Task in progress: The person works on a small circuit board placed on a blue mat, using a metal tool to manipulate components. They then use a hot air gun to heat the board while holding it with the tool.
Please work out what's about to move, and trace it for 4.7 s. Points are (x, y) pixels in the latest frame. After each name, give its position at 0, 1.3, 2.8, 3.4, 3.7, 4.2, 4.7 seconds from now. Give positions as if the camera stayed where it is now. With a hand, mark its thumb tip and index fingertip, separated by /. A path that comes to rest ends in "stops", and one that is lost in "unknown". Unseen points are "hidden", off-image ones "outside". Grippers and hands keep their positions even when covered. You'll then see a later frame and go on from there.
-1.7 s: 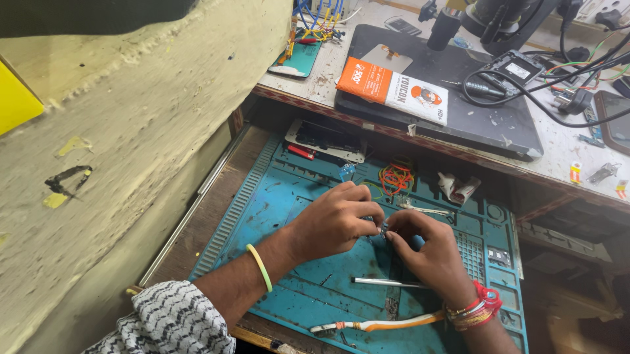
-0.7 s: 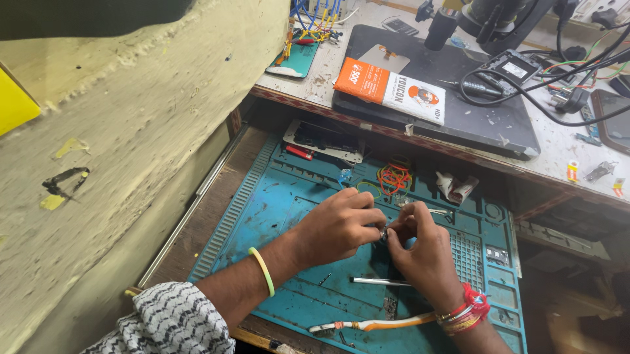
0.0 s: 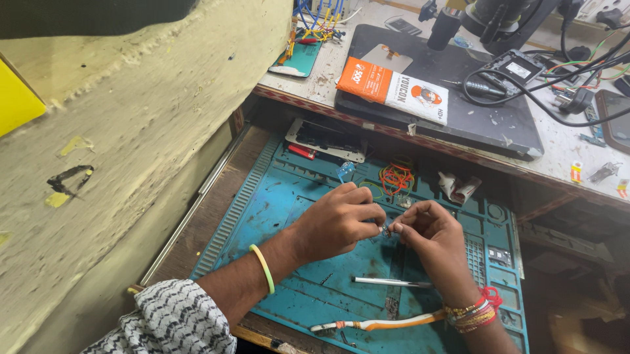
small blue phone circuit board: (378, 222) (387, 204) (381, 205) (379, 211) stops
left hand: (366, 231)/(373, 235) (378, 227)/(383, 224) (367, 222)/(376, 224) (372, 229)/(375, 231) (370, 230)/(374, 232) (368, 230)/(373, 233) (369, 224)/(373, 227)
right hand: (400, 226)/(404, 217) (406, 233)/(397, 229) (395, 232)/(399, 223) (390, 242)/(395, 226) (389, 244)/(392, 229) (391, 243)/(394, 232) (394, 236)/(392, 220)

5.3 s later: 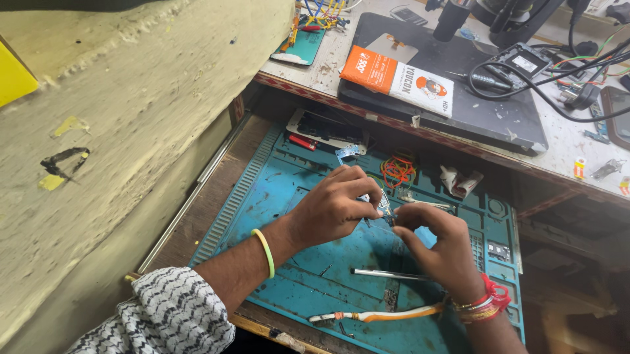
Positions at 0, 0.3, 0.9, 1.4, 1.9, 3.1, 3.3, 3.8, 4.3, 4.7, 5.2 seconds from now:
right hand: (397, 229)/(399, 214) (399, 221)/(397, 209) (396, 223)/(393, 214) (398, 225)/(394, 217) (397, 224)/(394, 215) (394, 227)/(392, 216) (390, 238)/(390, 225) (391, 239)/(392, 230) (401, 228)/(397, 223) (399, 226)/(394, 216) (404, 224)/(398, 218)

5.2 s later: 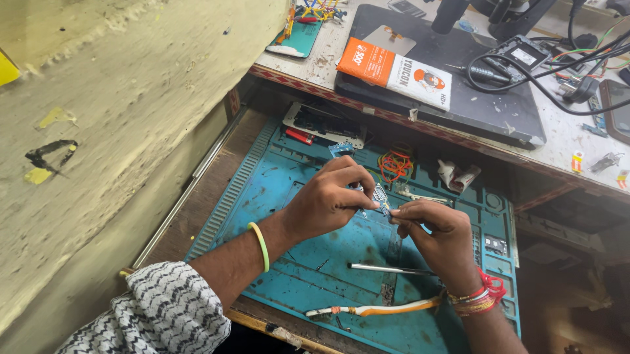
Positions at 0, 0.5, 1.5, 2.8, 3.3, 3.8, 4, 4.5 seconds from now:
small blue phone circuit board: (377, 196) (378, 195) (377, 193) (374, 193) (374, 211) stops
left hand: (362, 204)/(375, 207) (363, 203)/(375, 207) (363, 201)/(374, 205) (365, 203)/(372, 207) (365, 220)/(368, 223) (363, 223)/(371, 229) (363, 227)/(372, 232) (361, 216)/(369, 219)
right hand: (403, 220)/(396, 214) (396, 219)/(394, 211) (403, 219)/(395, 207) (395, 215)/(392, 205) (385, 237)/(385, 226) (384, 242)/(384, 232) (384, 244)/(386, 233) (387, 232)/(384, 217)

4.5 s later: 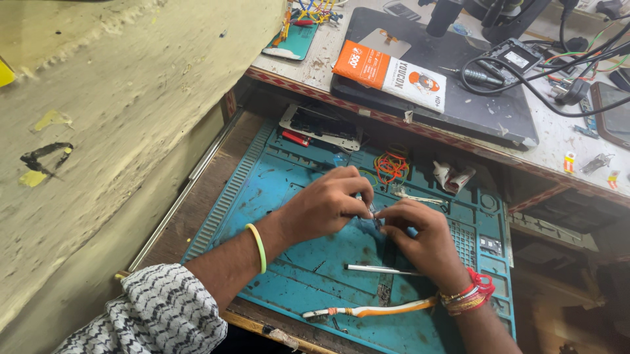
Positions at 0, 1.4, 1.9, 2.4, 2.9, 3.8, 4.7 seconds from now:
small blue phone circuit board: (370, 209) (355, 195) (353, 199) (353, 197) (350, 193) (352, 193) (356, 194)
silver metal scalpel tool: (381, 269) (428, 198) (424, 201) (418, 203) (422, 201) stops
left hand: (357, 215)/(365, 218) (353, 213)/(357, 183) (348, 214)/(351, 196) (350, 210)/(362, 181) (349, 210)/(355, 172) (351, 210)/(354, 179) (355, 213)/(358, 178)
right hand: (383, 232)/(379, 217) (428, 196)/(422, 195) (416, 198)/(414, 200) (408, 199)/(405, 200) (413, 196)/(408, 200) (412, 196)/(406, 199) (418, 190)/(407, 198)

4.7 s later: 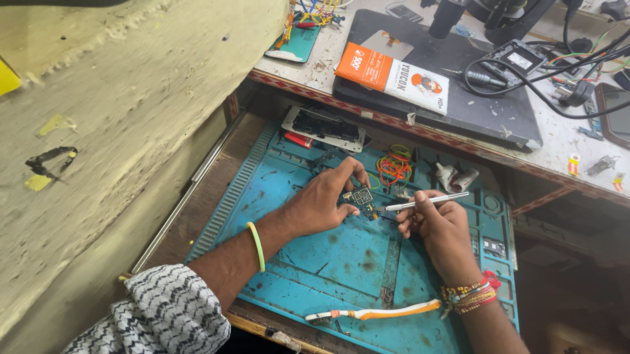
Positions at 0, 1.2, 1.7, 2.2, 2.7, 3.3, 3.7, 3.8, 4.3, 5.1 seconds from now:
silver metal scalpel tool: (425, 202) (439, 210) (433, 216) (430, 213) (423, 214) (437, 211) stops
left hand: (359, 215)/(361, 180) (356, 208)/(361, 180) (352, 208)/(361, 186) (352, 209)/(362, 184) (353, 210)/(363, 184) (365, 202)/(367, 177) (359, 189)/(367, 172) (360, 191)/(367, 173) (358, 202)/(372, 176) (359, 202)/(371, 177)
right hand: (422, 193)/(411, 201) (426, 202)/(425, 225) (429, 202)/(415, 227) (430, 201)/(406, 209) (418, 205)/(402, 208) (439, 198)/(416, 206) (443, 197)/(419, 210) stops

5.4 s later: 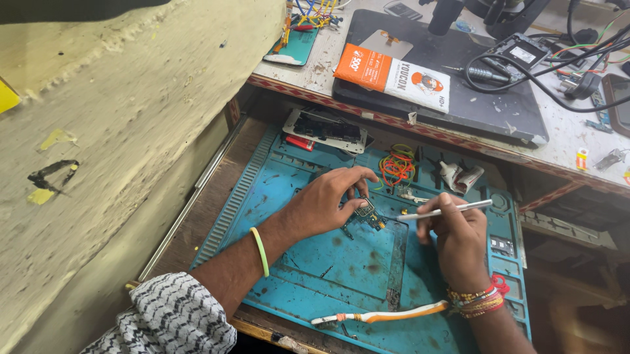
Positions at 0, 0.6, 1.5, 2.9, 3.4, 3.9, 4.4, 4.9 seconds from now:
small blue phone circuit board: (364, 209) (363, 208) (356, 178) (358, 178) (359, 178) (360, 176) (381, 179) (384, 183)
left hand: (362, 203)/(374, 179) (362, 204)/(370, 182) (352, 170)/(339, 171) (351, 172)/(331, 186) (352, 173)/(329, 187) (354, 172)/(333, 186) (363, 195)/(348, 203) (365, 195)/(349, 205)

